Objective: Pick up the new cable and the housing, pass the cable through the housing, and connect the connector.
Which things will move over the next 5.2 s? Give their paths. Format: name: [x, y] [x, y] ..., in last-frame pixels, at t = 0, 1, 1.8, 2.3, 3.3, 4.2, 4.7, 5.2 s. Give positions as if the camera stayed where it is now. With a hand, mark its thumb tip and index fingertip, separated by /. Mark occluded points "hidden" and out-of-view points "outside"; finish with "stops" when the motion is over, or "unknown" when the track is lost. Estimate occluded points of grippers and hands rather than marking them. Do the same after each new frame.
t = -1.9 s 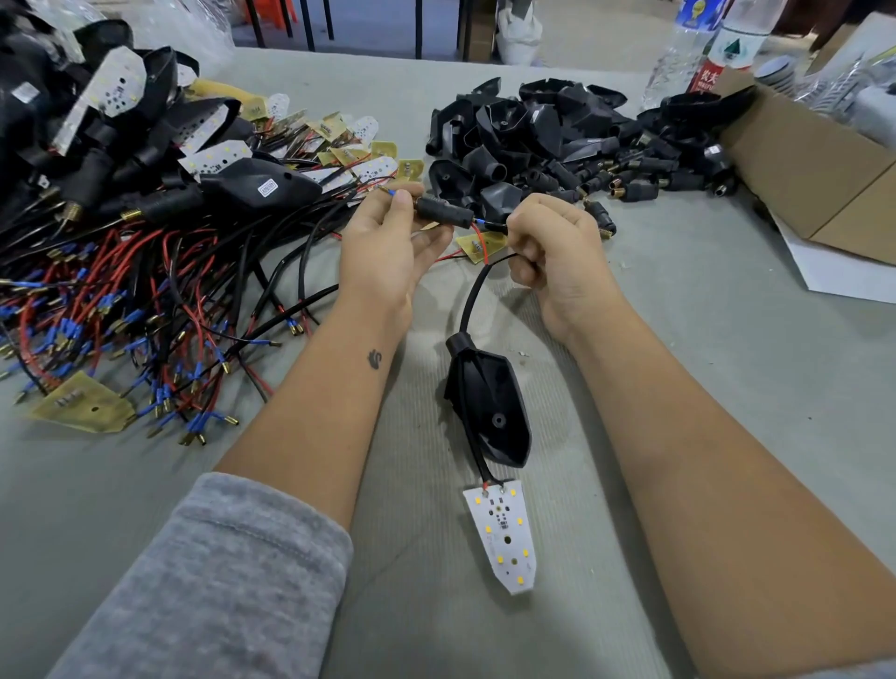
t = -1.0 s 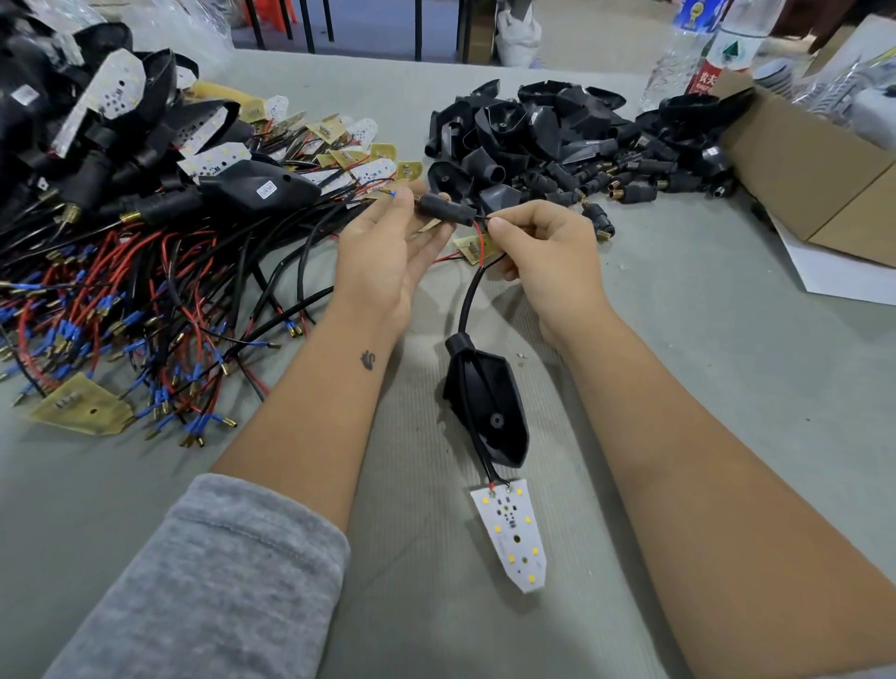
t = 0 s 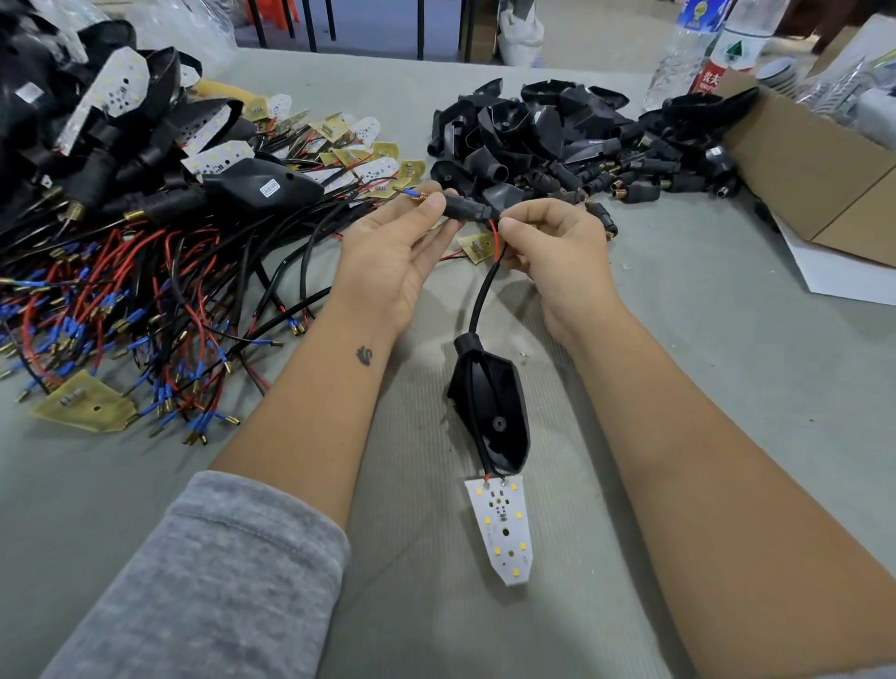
LED board with cable: [501, 526] [539, 558] [561, 575] [591, 539] [595, 486] [590, 451] [572, 429] [480, 402]
black lamp housing: [490, 405] [489, 405] [491, 409] [492, 411] [509, 397] [515, 368] [507, 384] [449, 359]
black cylindrical connector: [466, 209] [444, 221] [438, 222] [430, 240] [400, 246] [432, 231] [426, 278] [469, 225]
left hand: [441, 205]/[445, 194] [423, 183]/[453, 192] [422, 188]/[428, 195] [376, 174]/[386, 180] [302, 183]/[320, 196] [390, 181]/[398, 188] [338, 185]/[350, 194] [409, 196]/[434, 190]
right hand: [502, 228]/[499, 224] [457, 256]/[473, 226] [439, 242]/[442, 254] [435, 248]/[436, 271] [407, 298]/[420, 281] [442, 225]/[435, 245] [426, 278]/[434, 291] [457, 237]/[450, 244]

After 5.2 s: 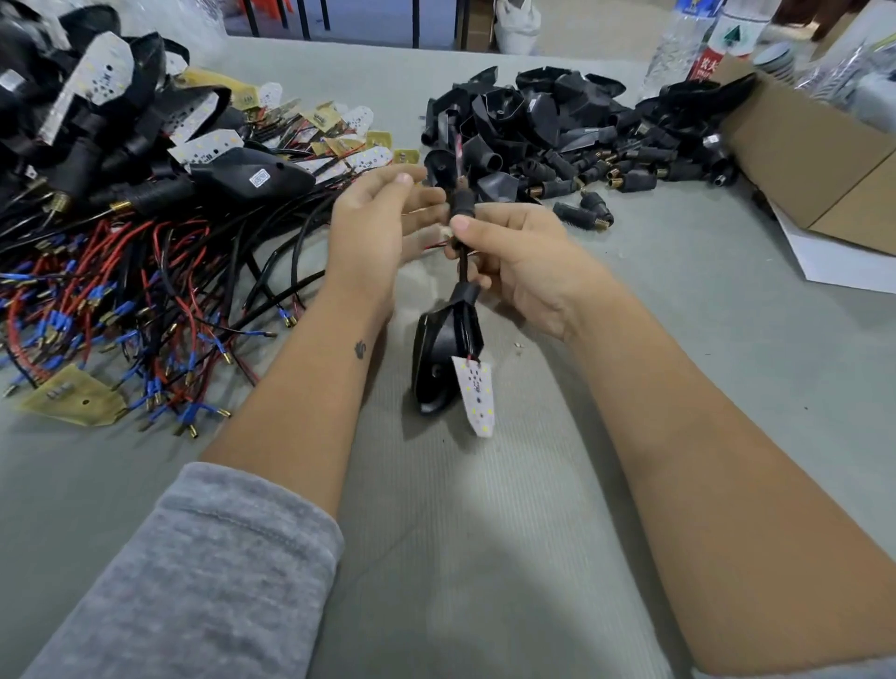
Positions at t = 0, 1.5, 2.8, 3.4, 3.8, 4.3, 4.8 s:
LED board with cable: [475, 393] [418, 222] [418, 199] [393, 201] [405, 199] [393, 187] [382, 180]
black lamp housing: [444, 350] [462, 222] [449, 205] [416, 206] [425, 202] [411, 190] [400, 181]
black cylindrical connector: [462, 214] [581, 200] [524, 184] [495, 199] [500, 193] [488, 191] [482, 184]
left hand: [401, 185]/[426, 178] [427, 220]/[412, 196] [430, 179]/[420, 190] [408, 189]/[355, 182] [369, 168]/[397, 179] [362, 164]/[384, 177] [351, 164]/[369, 175]
right hand: [451, 226]/[443, 233] [553, 192]/[546, 192] [545, 160]/[506, 185] [541, 189]/[541, 192] [550, 189]/[550, 195] [542, 194]/[543, 195] [538, 192]/[533, 181]

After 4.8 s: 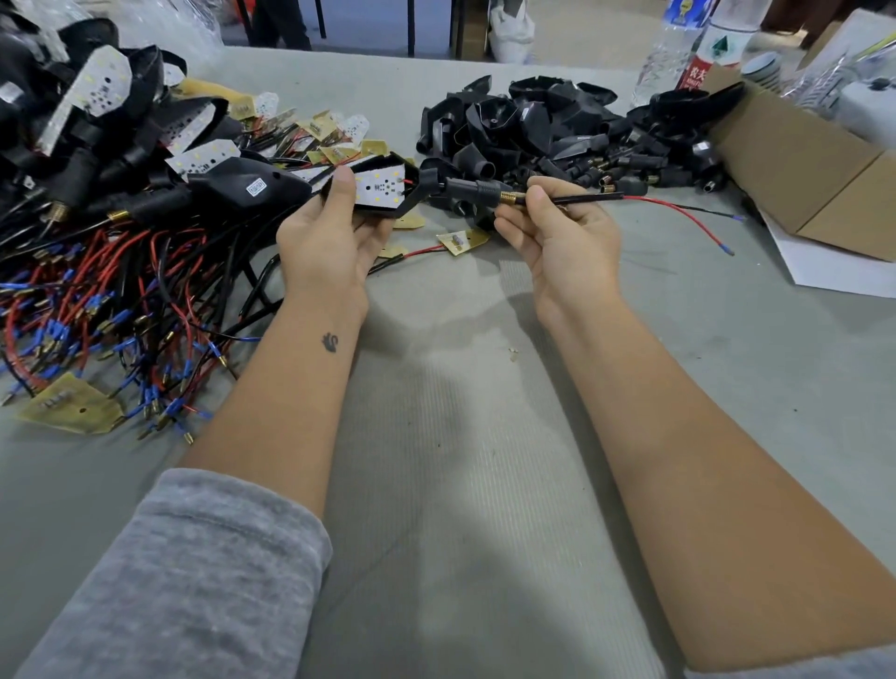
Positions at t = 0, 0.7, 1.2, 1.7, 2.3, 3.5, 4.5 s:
LED board with cable: [377, 188] [306, 185] [260, 204] [235, 164] [135, 51] [143, 69] [143, 69]
black lamp housing: [395, 189] [320, 189] [276, 210] [249, 197] [154, 85] [128, 60] [128, 60]
black cylindrical connector: [475, 192] [413, 199] [366, 198] [343, 201] [249, 114] [84, 158] [84, 158]
LED board with cable: [462, 241] [462, 241] [462, 241] [462, 241] [462, 241] [448, 239] [565, 209]
left hand: [347, 173]/[364, 183] [454, 214]/[450, 198] [420, 206]/[411, 199] [394, 199]/[372, 203] [297, 137]/[292, 130] [373, 236]/[375, 244] [468, 240]/[465, 253]
right hand: [530, 199]/[525, 188] [470, 215]/[452, 202] [503, 192]/[490, 192] [546, 194]/[518, 205] [404, 187]/[398, 221] [448, 272]/[430, 268] [535, 200]/[529, 206]

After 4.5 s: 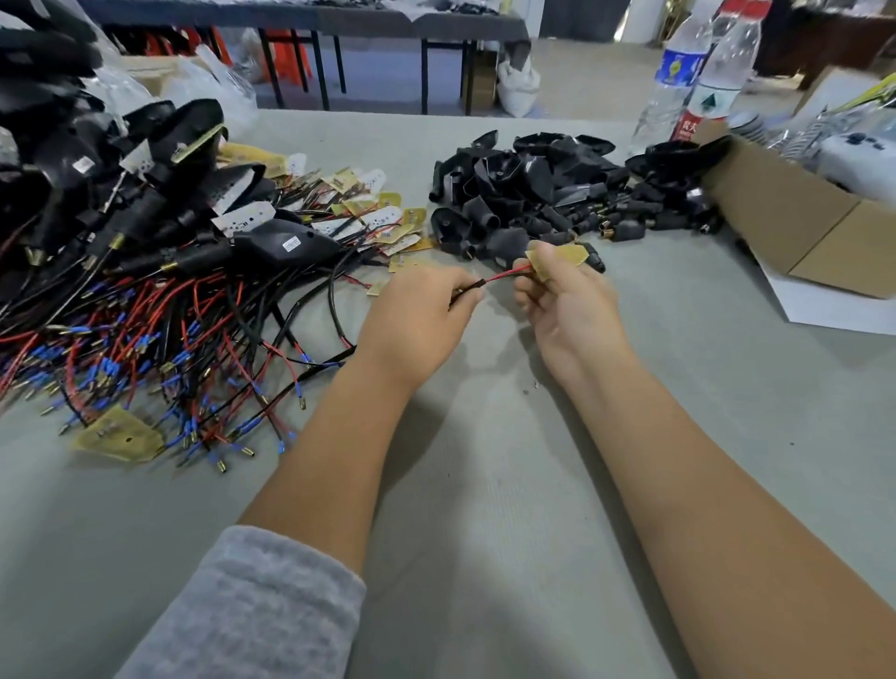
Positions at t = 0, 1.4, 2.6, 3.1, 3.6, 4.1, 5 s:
LED board with cable: [563, 256] [648, 230] [659, 219] [676, 245] [728, 293] [722, 296] [734, 293]
black lamp housing: hidden [484, 267] [484, 267] [470, 261] [485, 266] [455, 275] [468, 287]
left hand: [475, 283]/[472, 295] [462, 292]/[478, 269] [485, 305]/[472, 280] [474, 301]/[459, 284] [495, 311]/[473, 276] [494, 304]/[456, 259] [454, 298]/[462, 277]
right hand: [536, 247]/[530, 253] [565, 250]/[571, 250] [540, 247]/[526, 254] [516, 254]/[511, 271] [526, 257]/[520, 256] [518, 255]/[504, 273] [522, 256]/[523, 261]

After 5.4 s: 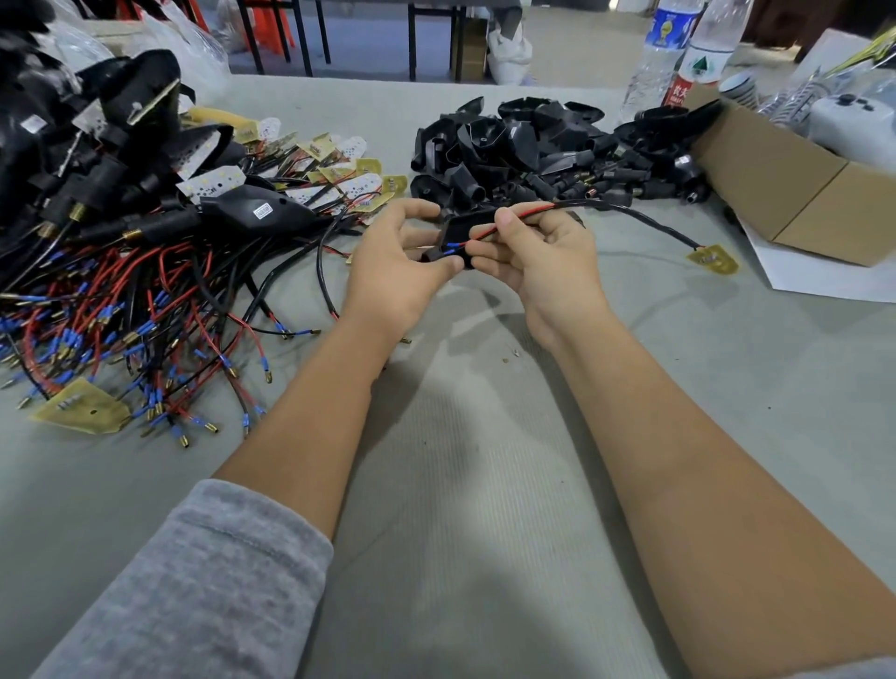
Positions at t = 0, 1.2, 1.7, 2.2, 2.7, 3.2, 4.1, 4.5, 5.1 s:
LED board with cable: [714, 259] [700, 262] [673, 273] [645, 272] [645, 271] [637, 225] [620, 212] [587, 201] [528, 226]
black lamp housing: [462, 235] [468, 230] [474, 218] [494, 210] [488, 218] [431, 212] [448, 231] [459, 223] [436, 213]
left hand: [463, 262]/[441, 211] [444, 218]/[454, 214] [395, 206]/[422, 208] [354, 187]/[382, 188] [424, 208]/[441, 198] [372, 208]/[388, 203] [388, 207]/[419, 208] [406, 203]/[434, 196] [368, 205]/[398, 203]
right hand: [501, 216]/[498, 222] [474, 223]/[474, 227] [456, 232]/[504, 199] [478, 226]/[500, 209] [474, 233]/[491, 203] [545, 209]/[535, 221] [516, 224]/[509, 219] [498, 210]/[502, 195] [543, 206]/[540, 218]

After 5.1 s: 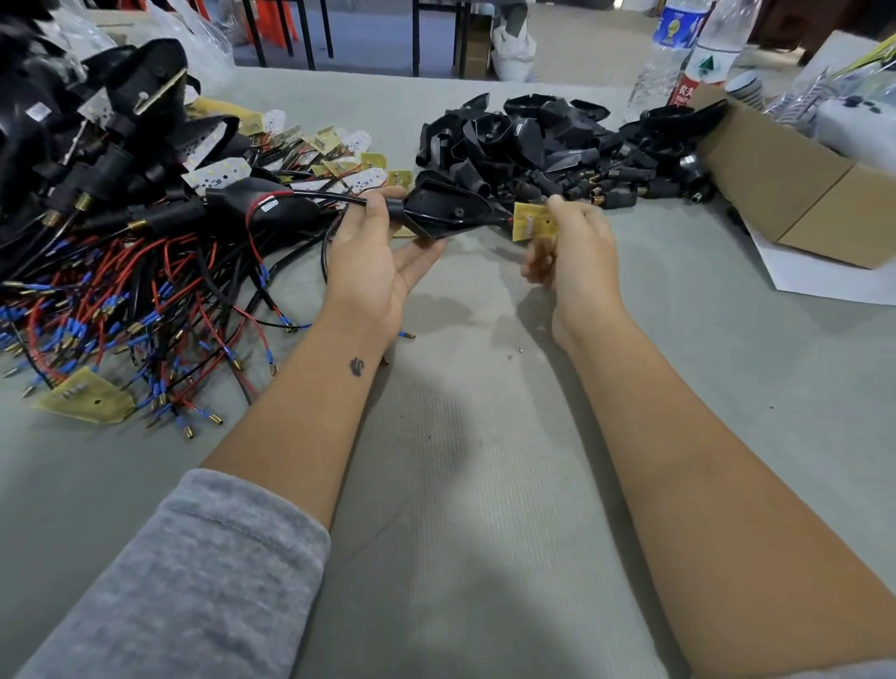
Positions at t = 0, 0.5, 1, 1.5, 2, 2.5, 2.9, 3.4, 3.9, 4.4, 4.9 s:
LED board with cable: [535, 223] [488, 236] [472, 249] [450, 253] [491, 358] [512, 333] [533, 375] [553, 386] [549, 449] [551, 456] [534, 471]
black lamp housing: [442, 209] [450, 229] [480, 246] [450, 256] [491, 362] [506, 339] [528, 380] [539, 386] [542, 439] [543, 443] [522, 447]
black cylindrical connector: hidden hidden hidden [580, 225] [580, 225] [580, 225] [580, 225] [580, 225] [569, 221] [568, 218] [514, 214]
left hand: [374, 199]/[405, 198] [412, 200]/[437, 204] [426, 209]/[458, 222] [389, 201]/[422, 216] [517, 285]/[515, 324] [506, 239]/[511, 265] [408, 197]/[435, 199] [354, 216]/[385, 212] [397, 246]/[431, 237] [436, 216]/[436, 234] [441, 220]/[444, 227]
right hand: [550, 203]/[546, 215] [501, 246]/[507, 218] [480, 255]/[493, 217] [455, 252]/[462, 260] [484, 218]/[471, 236] [533, 194]/[504, 200] [457, 245]/[444, 265] [422, 297]/[427, 327] [575, 251]/[559, 207] [590, 217]/[585, 205] [540, 200]/[507, 210]

